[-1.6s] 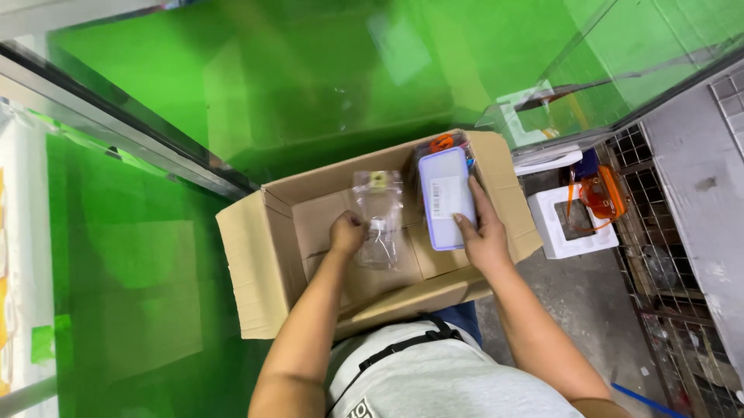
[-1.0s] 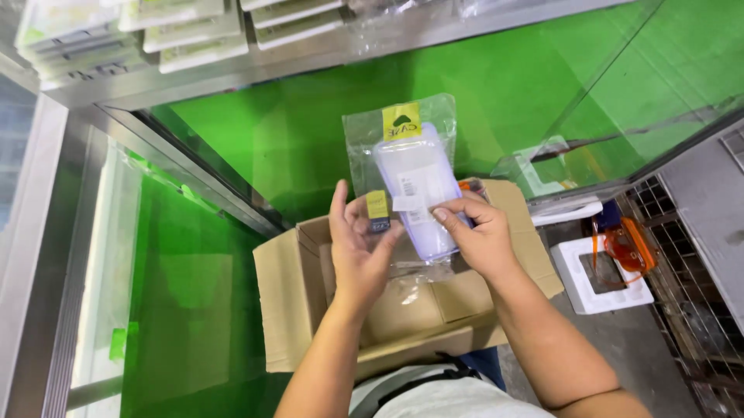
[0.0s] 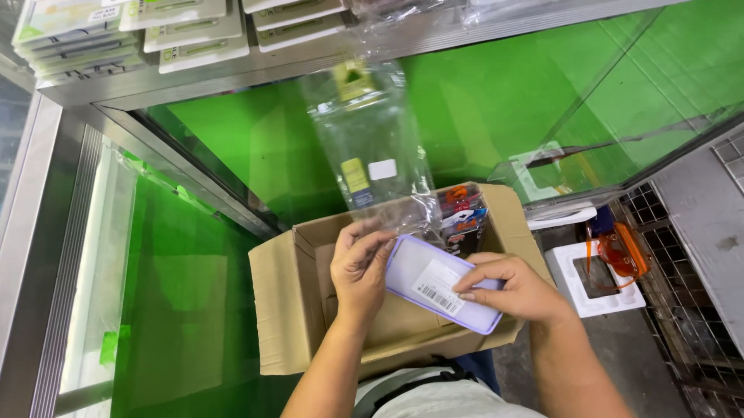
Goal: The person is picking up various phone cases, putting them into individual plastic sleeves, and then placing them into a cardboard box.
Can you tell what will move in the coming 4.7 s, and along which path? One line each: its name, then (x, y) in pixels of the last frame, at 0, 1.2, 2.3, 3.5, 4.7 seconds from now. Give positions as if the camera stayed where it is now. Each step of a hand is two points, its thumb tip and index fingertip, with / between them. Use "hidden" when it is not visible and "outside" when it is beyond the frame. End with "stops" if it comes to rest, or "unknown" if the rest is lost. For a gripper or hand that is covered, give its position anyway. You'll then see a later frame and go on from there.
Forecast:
purple phone case: (444, 284) (436, 267) (425, 235) (427, 214) (425, 255)
clear sleeve with yellow label: (372, 151) (341, 162) (382, 183) (424, 201) (423, 240)
left hand: (391, 243)/(390, 235) (395, 257)/(369, 207) (408, 276)/(372, 206) (410, 266)/(399, 242) (421, 293)/(420, 272)
right hand: (469, 299)/(460, 293) (456, 282)/(452, 274) (456, 301)/(460, 238) (451, 261)/(460, 245) (443, 286)/(435, 267)

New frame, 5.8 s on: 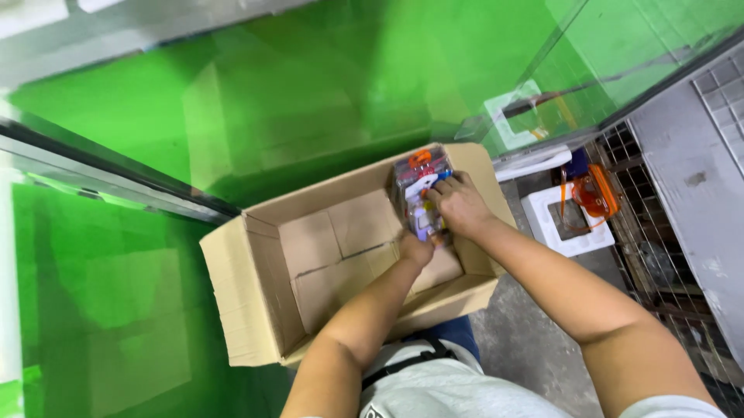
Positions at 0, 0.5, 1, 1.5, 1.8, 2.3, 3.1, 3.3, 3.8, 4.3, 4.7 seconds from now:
yellow cartoon phone case: hidden hidden outside outside outside outside (377, 199) (371, 215) (349, 231) (316, 245) (314, 226)
clear sleeve with purple label: hidden hidden outside outside outside outside (368, 192) (364, 207) (378, 228) (368, 251) (360, 259)
white foam insert: hidden hidden hidden hidden hidden hidden hidden hidden (371, 223) (363, 248) (377, 209)
left hand: (430, 235)/(411, 228) (404, 185)/(402, 173) (391, 157)/(394, 148) outside outside outside (372, 220)/(368, 205) (364, 233)/(365, 219) (356, 250)/(349, 235) (306, 263)/(286, 254) (318, 249)/(305, 230)
right hand: (440, 205)/(431, 195) (467, 92)/(487, 57) outside outside outside (508, 0)/outside (419, 208)/(409, 201) (405, 225)/(402, 212) (394, 241)/(398, 229) (382, 260)/(386, 254) (399, 231)/(403, 225)

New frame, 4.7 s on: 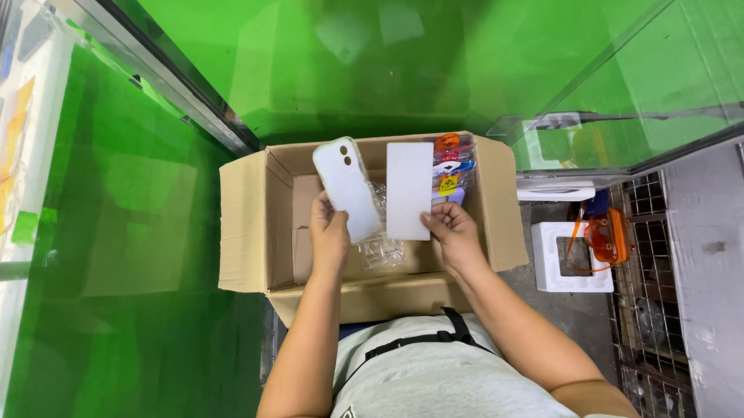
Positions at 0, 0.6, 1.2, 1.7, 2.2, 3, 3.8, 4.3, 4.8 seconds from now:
yellow cartoon phone case: (346, 188) (398, 186) (365, 210) (443, 195) (455, 202) (451, 150) (451, 252) (452, 232) (436, 219)
clear sleeve with purple label: (379, 232) (379, 232) (375, 223) (373, 217) (376, 218) (449, 122) (385, 98) (370, 102) (347, 122)
white foam insert: (409, 190) (400, 189) (425, 192) (443, 195) (455, 202) (451, 152) (451, 252) (452, 232) (436, 219)
left hand: (344, 211)/(337, 190) (393, 209)/(388, 189) (366, 199)/(395, 204) (362, 198)/(351, 204) (365, 221)/(356, 216) (428, 220)/(393, 165) (392, 202)/(393, 193) (391, 214)/(389, 176) (396, 220)/(364, 159)
right hand: (424, 217)/(429, 212) (425, 215)/(436, 207) (365, 278)/(375, 236) (447, 221)/(453, 206) (465, 226)/(474, 203) (467, 178)/(462, 178) (481, 266)/(474, 256) (482, 248)/(477, 235) (461, 242)/(460, 227)

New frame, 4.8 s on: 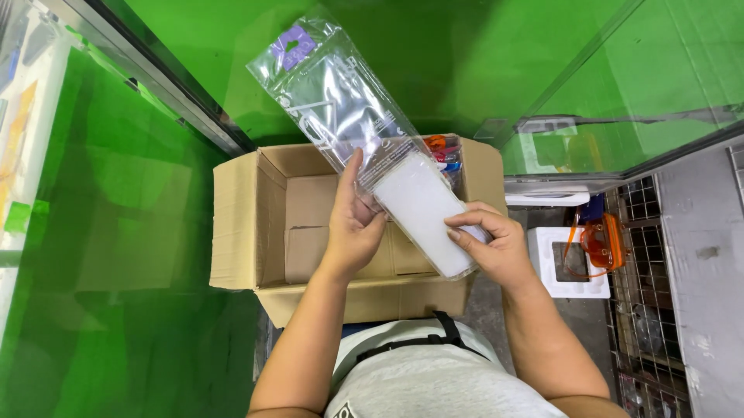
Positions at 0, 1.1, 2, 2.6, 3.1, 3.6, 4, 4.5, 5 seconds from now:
yellow cartoon phone case: (428, 214) (417, 203) (401, 182) (391, 159) (389, 155) (394, 180) (391, 179) (377, 172) (454, 171)
clear sleeve with purple label: (343, 116) (373, 160) (378, 163) (386, 157) (386, 157) (392, 181) (391, 175) (371, 160) (470, 156)
white foam insert: (428, 214) (417, 203) (401, 181) (391, 160) (390, 155) (394, 180) (392, 179) (377, 172) hidden
left hand: (388, 213)/(359, 153) (407, 240)/(387, 166) (415, 250)/(405, 174) (414, 245)/(404, 175) (377, 206)/(384, 196) (384, 234)/(385, 188) (380, 212)/(382, 208) (383, 221)/(350, 195) (415, 234)/(417, 213)
right hand: (452, 237)/(451, 221) (451, 272)/(448, 192) (439, 242)/(452, 199) (434, 213)/(430, 188) (433, 199)/(436, 193) (417, 243)/(423, 203) (426, 214)/(429, 219) (414, 214)/(432, 205) (423, 209)/(418, 203)

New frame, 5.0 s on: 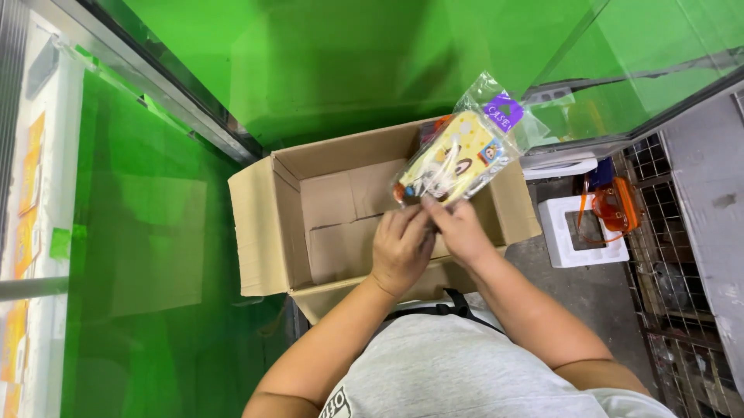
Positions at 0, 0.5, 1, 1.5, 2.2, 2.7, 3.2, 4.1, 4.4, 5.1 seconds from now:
yellow cartoon phone case: (453, 163) (440, 187) (440, 191) (449, 201) (456, 209) (417, 318) stops
clear sleeve with purple label: (467, 145) (444, 172) (443, 181) (449, 197) (455, 203) stops
white printed phone case: hidden hidden hidden hidden hidden outside outside (441, 188) (448, 196) (422, 197)
clear sleeve with green header: hidden hidden hidden hidden hidden outside outside (407, 188) (384, 210) (335, 232)
left hand: (423, 230)/(421, 209) (411, 233)/(411, 223) (420, 227)/(412, 215) (427, 216)/(416, 206) (434, 193)/(429, 176) outside outside (403, 193)/(421, 179) (370, 222)/(381, 215) (414, 213)/(410, 186)
right hand: (428, 203)/(422, 198) (437, 220)/(430, 203) (464, 179)/(485, 125) (472, 194)/(467, 183) (472, 175)/(469, 142) outside outside (460, 205)/(466, 195) (468, 212)/(475, 203) (461, 215)/(460, 205)

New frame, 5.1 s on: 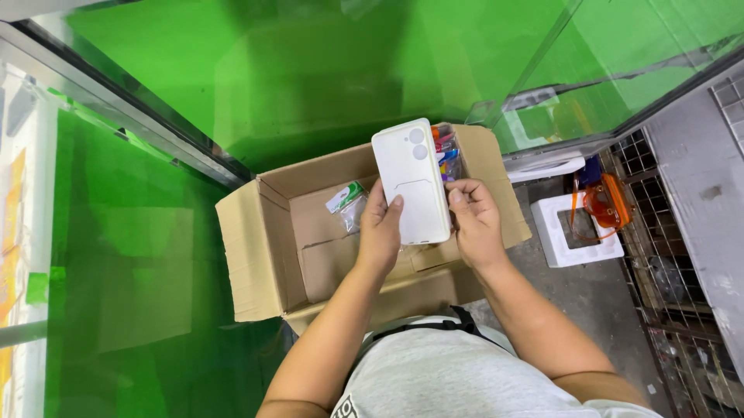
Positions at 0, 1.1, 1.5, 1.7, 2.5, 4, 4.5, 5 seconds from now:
white printed phone case: (410, 182) (347, 199) (367, 191) (363, 195) (330, 239) (440, 198) (462, 186) (443, 192)
clear sleeve with green header: (351, 209) (351, 209) (351, 209) (351, 209) hidden (374, 220) (387, 231) (385, 218)
white foam insert: hidden (380, 179) (367, 190) (363, 193) hidden (440, 198) (462, 186) (443, 192)
left hand: (403, 199)/(398, 172) (345, 209)/(343, 183) (353, 214)/(351, 187) (358, 214)/(353, 190) (306, 187)/(330, 183) (396, 226)/(373, 222) (374, 211)/(364, 204) (390, 237)/(372, 228)
right hand: (450, 197)/(448, 188) (412, 193)/(421, 184) (398, 207)/(406, 198) (393, 214)/(399, 203) (390, 261)/(384, 238) (452, 212)/(453, 193) (468, 197)/(483, 164) (452, 201)/(451, 179)

